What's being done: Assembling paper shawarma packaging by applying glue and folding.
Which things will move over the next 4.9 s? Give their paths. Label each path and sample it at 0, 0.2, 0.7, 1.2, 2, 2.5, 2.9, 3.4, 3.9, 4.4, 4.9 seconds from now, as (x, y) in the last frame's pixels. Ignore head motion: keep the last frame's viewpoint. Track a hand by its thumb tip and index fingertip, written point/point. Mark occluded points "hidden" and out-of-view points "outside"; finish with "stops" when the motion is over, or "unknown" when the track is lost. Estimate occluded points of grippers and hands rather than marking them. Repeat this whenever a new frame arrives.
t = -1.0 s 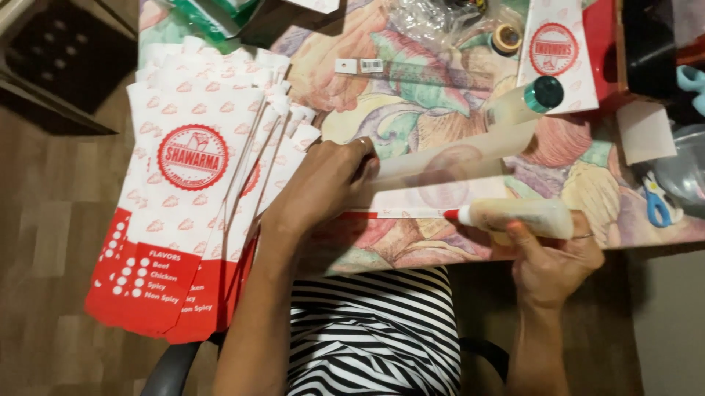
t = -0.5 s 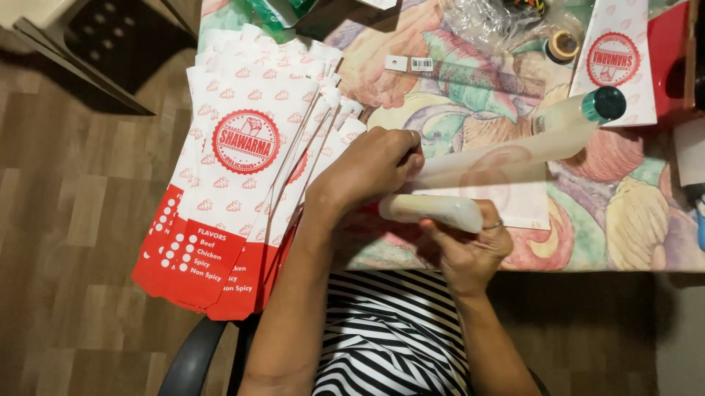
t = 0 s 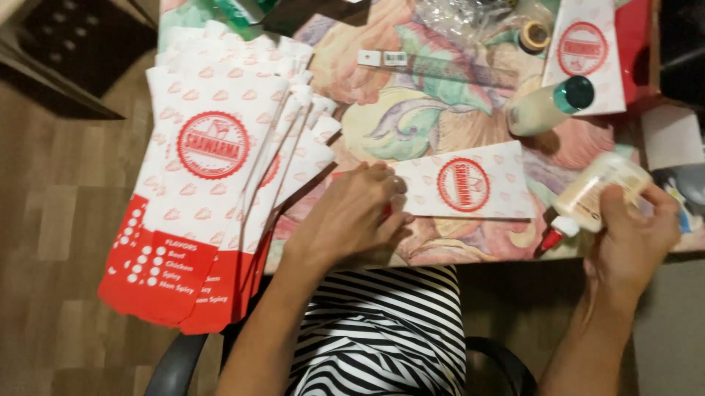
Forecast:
white glue bottle with red tip: (595, 195) (584, 196) stops
single folded shawarma paper sleeve: (435, 185) (438, 184) (428, 177) (425, 178) (422, 179) (424, 178) (425, 177) (427, 178) (425, 181) (430, 189) (406, 242)
left hand: (402, 207)/(392, 205) (402, 201)/(393, 196) (389, 195)/(397, 172) (383, 193)/(392, 164) (398, 214)/(415, 166) (412, 213)/(376, 159) (407, 218)/(361, 160) (399, 214)/(349, 165) (411, 195)/(393, 150) (387, 241)/(361, 194) (161, 203)/(141, 228)
right hand: (607, 186)/(633, 186) (596, 187)/(626, 173) (491, 213)/(488, 197) (486, 211)/(483, 197) (486, 212)/(482, 199) (484, 213)/(480, 200) (488, 190)/(486, 174) (460, 193)/(473, 142) (475, 196)/(493, 144) (467, 199)/(484, 144) (398, 279)/(365, 238)

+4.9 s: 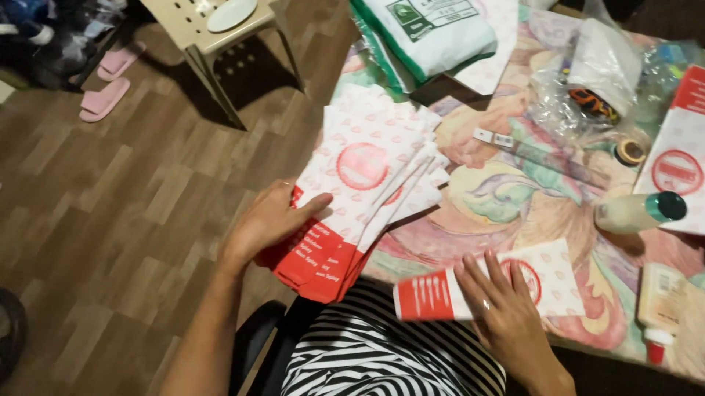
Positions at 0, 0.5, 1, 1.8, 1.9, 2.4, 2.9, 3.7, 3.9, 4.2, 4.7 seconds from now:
single folded shawarma paper sleeve: (490, 286) (451, 215) (391, 202) hidden hidden hidden hidden hidden hidden hidden hidden
stack of red and white shawarma sleeves: (350, 198) (363, 196) (369, 195) (374, 192) (372, 193) (369, 194) (361, 196) (329, 138) (346, 176) (354, 186) (356, 183)
left hand: (330, 195)/(302, 209) (323, 178)/(316, 197) (344, 158)/(324, 195) (381, 181)/(337, 181) (384, 175)/(338, 174) (392, 174)/(350, 171) (374, 194)/(342, 163) (341, 159)/(349, 134) (371, 190)/(385, 159) (352, 171)/(343, 154) (413, 213)/(400, 162)
right hand: (471, 318)/(458, 270) (427, 217)/(429, 229) (399, 211)/(428, 176) (372, 197)/(432, 164) (372, 199)/(430, 166) (376, 199)/(433, 166) (354, 203)/(411, 160) (473, 224)/(506, 188) (492, 235)/(521, 201) (497, 246)/(511, 223) (620, 242)/(654, 228)

